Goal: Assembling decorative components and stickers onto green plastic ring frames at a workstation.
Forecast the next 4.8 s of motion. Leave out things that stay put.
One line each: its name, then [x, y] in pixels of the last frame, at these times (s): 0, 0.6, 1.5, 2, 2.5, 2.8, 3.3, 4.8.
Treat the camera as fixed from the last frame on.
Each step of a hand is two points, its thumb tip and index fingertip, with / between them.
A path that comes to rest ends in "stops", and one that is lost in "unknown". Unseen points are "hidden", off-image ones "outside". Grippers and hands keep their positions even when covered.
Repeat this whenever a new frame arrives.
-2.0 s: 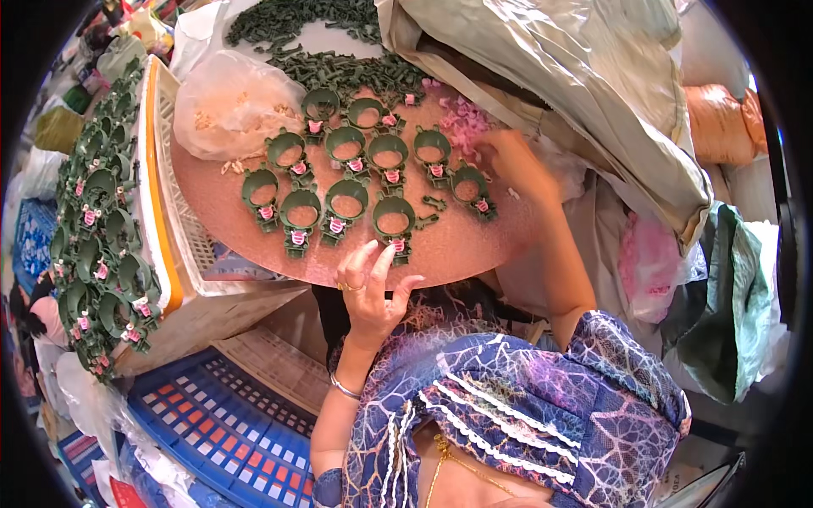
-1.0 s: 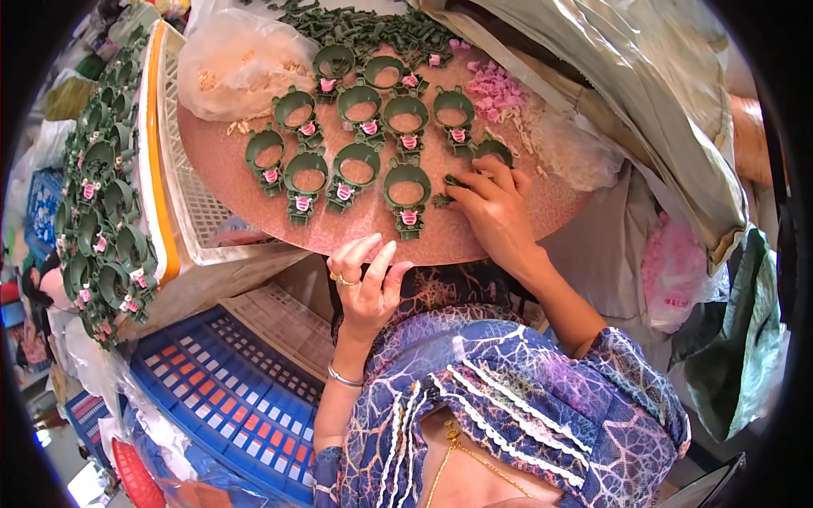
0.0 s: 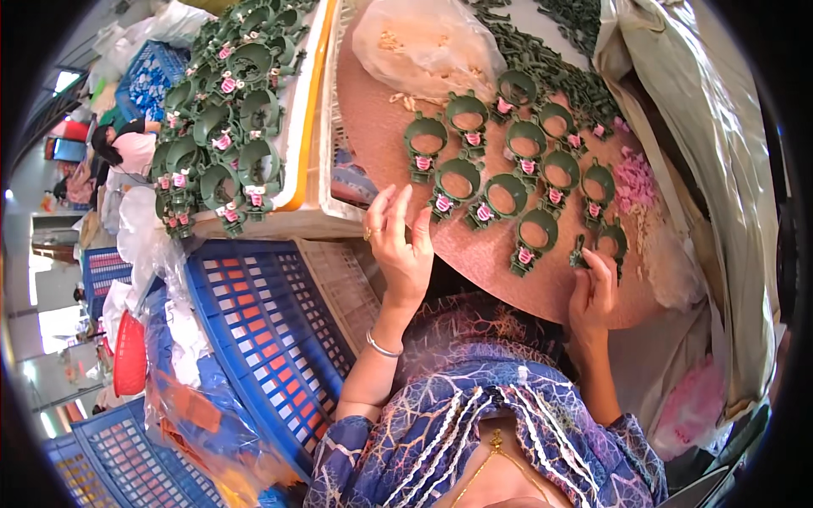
green ring frame with pink rose: [514, 90] [514, 90] [514, 90] [514, 90] [514, 90] [514, 90] [517, 89] [394, 106]
small green plastic piece: [575, 260] [581, 253] [578, 245] [574, 243] [576, 240] [576, 242] [576, 241] [576, 218]
left hand: [427, 208]/[409, 188] [428, 175]/[414, 157] [499, 119]/[498, 109] [498, 123]/[495, 113] [498, 116]/[496, 90] [493, 125]/[490, 102] [498, 124]/[493, 96] [401, 142]/[378, 123]
right hand: [580, 270]/[585, 253] [574, 266]/[579, 251] [560, 269]/[567, 255] [554, 274]/[561, 259] [552, 272]/[562, 256] [552, 272]/[562, 258] [553, 269]/[562, 255] [583, 250]/[581, 240]

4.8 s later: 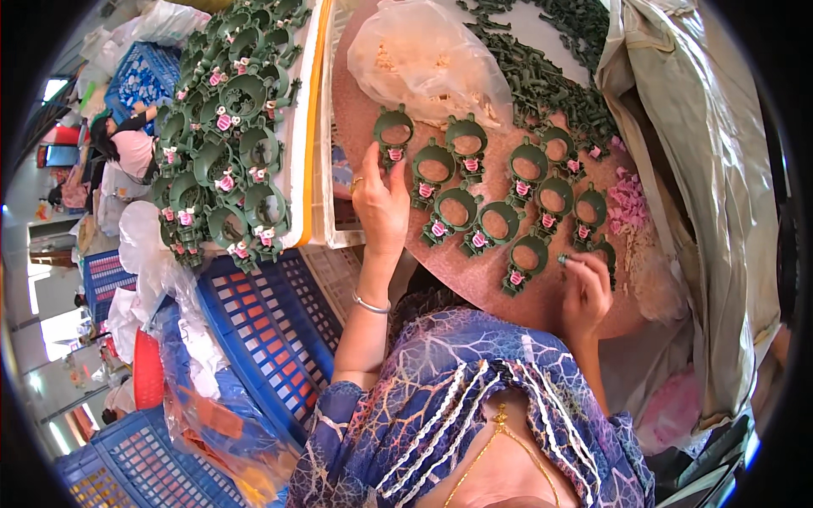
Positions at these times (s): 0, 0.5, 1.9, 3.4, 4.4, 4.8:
clear plastic bag of beige pieces: [427, 63] [427, 63] [427, 63] [424, 44] [432, 27] [430, 36]
small green plastic piece: [563, 260] [544, 201] [621, 235] hidden hidden hidden
left hand: [401, 163]/[377, 145] [401, 171]/[387, 155] [388, 175]/[379, 162] [413, 169]/[400, 155] [404, 40]/[437, 44] [397, 34]/[439, 48]
right hand: [572, 270]/[570, 262] [544, 209]/[565, 186] [620, 240]/[622, 227] [456, 87]/[456, 75] outside [445, 114]/[439, 109]

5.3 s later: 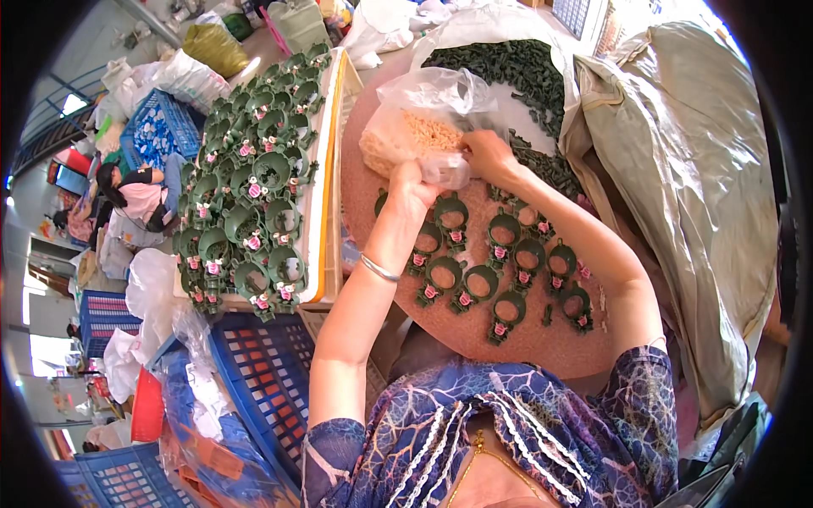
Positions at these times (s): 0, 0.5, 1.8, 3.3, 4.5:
left hand: [427, 154]/[444, 143] [420, 155]/[439, 148] [373, 103]/[381, 95] [404, 229]/[372, 211] [406, 233]/[371, 211]
right hand: [466, 154]/[462, 146] [468, 142]/[472, 143] [420, 199]/[415, 192] [428, 195]/[423, 189] [406, 210]/[398, 210]

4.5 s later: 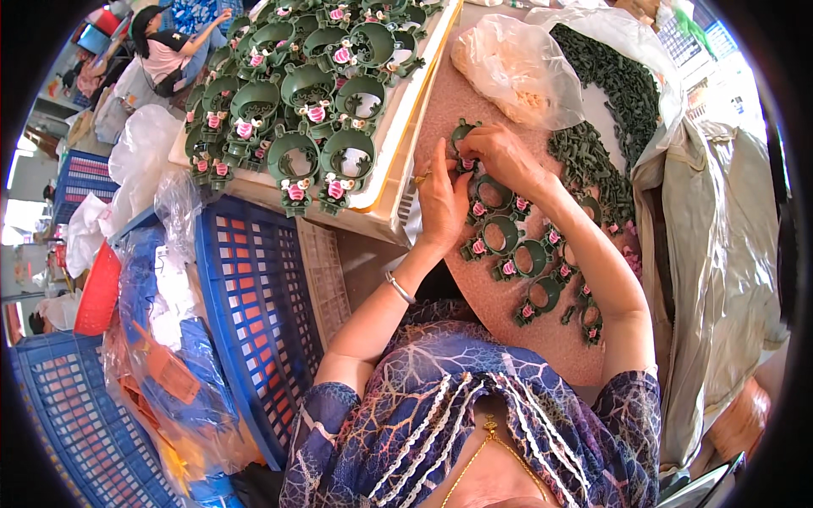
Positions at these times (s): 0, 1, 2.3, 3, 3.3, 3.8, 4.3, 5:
green ring frame with pink rose: [490, 194] [490, 194] [491, 195] [491, 188] [490, 186] [488, 184] stops
left hand: [464, 176]/[441, 139] [460, 169]/[437, 141] [471, 223]/[462, 189] [480, 220]/[467, 186] [477, 222]/[470, 194] [474, 215]/[455, 191] [480, 228]/[458, 204] [494, 248]/[477, 221]
right hand: [476, 154]/[468, 151] [502, 141]/[491, 131] [498, 188]/[495, 181] [500, 198]/[491, 193] [495, 201]/[485, 192] [512, 178]/[497, 164] [513, 153]/[513, 147] [508, 215]/[506, 211]

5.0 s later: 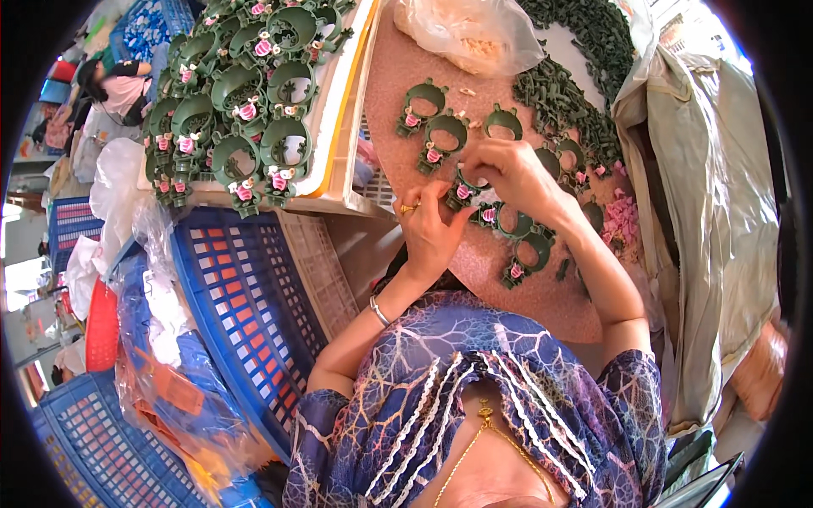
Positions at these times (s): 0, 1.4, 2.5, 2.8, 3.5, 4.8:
green ring frame with pink rose: [511, 220] [511, 220] [511, 220] [511, 220] [505, 204] [494, 209]
left hand: [472, 209]/[447, 183] [470, 209]/[447, 183] [466, 201]/[443, 185] [488, 236]/[476, 209] stops
right hand: [479, 171]/[476, 167] [474, 178]/[463, 163] [480, 123]/[477, 117] [491, 133]/[491, 129] [510, 204]/[503, 193] [497, 196]/[494, 185]

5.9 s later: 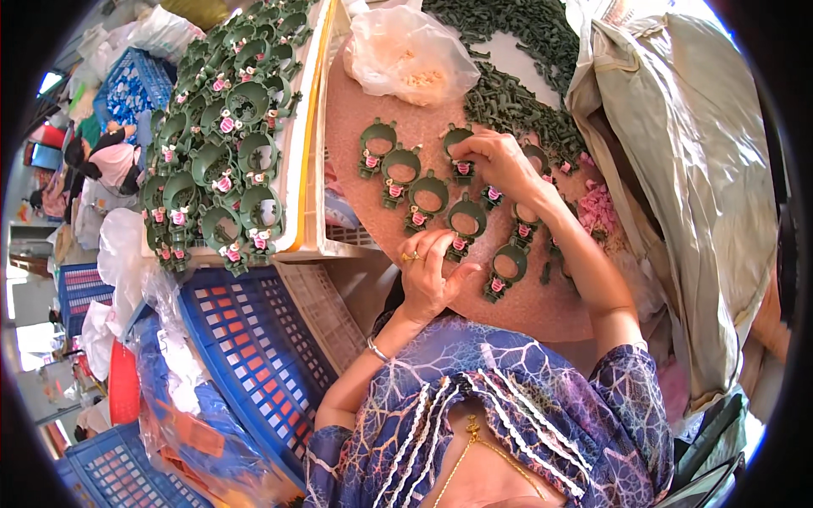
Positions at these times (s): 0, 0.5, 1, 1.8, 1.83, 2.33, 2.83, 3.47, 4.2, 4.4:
green ring frame with pink rose: [460, 146] [457, 146] [461, 149] [465, 147] [464, 148] [454, 152] [450, 150] [445, 152] [425, 154] [426, 155]
left hand: [478, 264]/[450, 235] [478, 264]/[449, 235] [458, 234]/[440, 214] [445, 148]/[448, 126] [444, 149]/[447, 127] [431, 156]/[437, 141] [427, 158]/[430, 139] [431, 171]/[423, 142] [409, 169]/[409, 147] [409, 168]/[416, 152]
right hand: [470, 157]/[460, 153] [476, 161]/[456, 157] [477, 138]/[473, 127] [464, 130]/[459, 111] [464, 133]/[459, 113] [462, 186]/[469, 136] [462, 186]/[465, 129] [465, 178]/[469, 173] [452, 197]/[464, 192] [467, 186]/[470, 172]

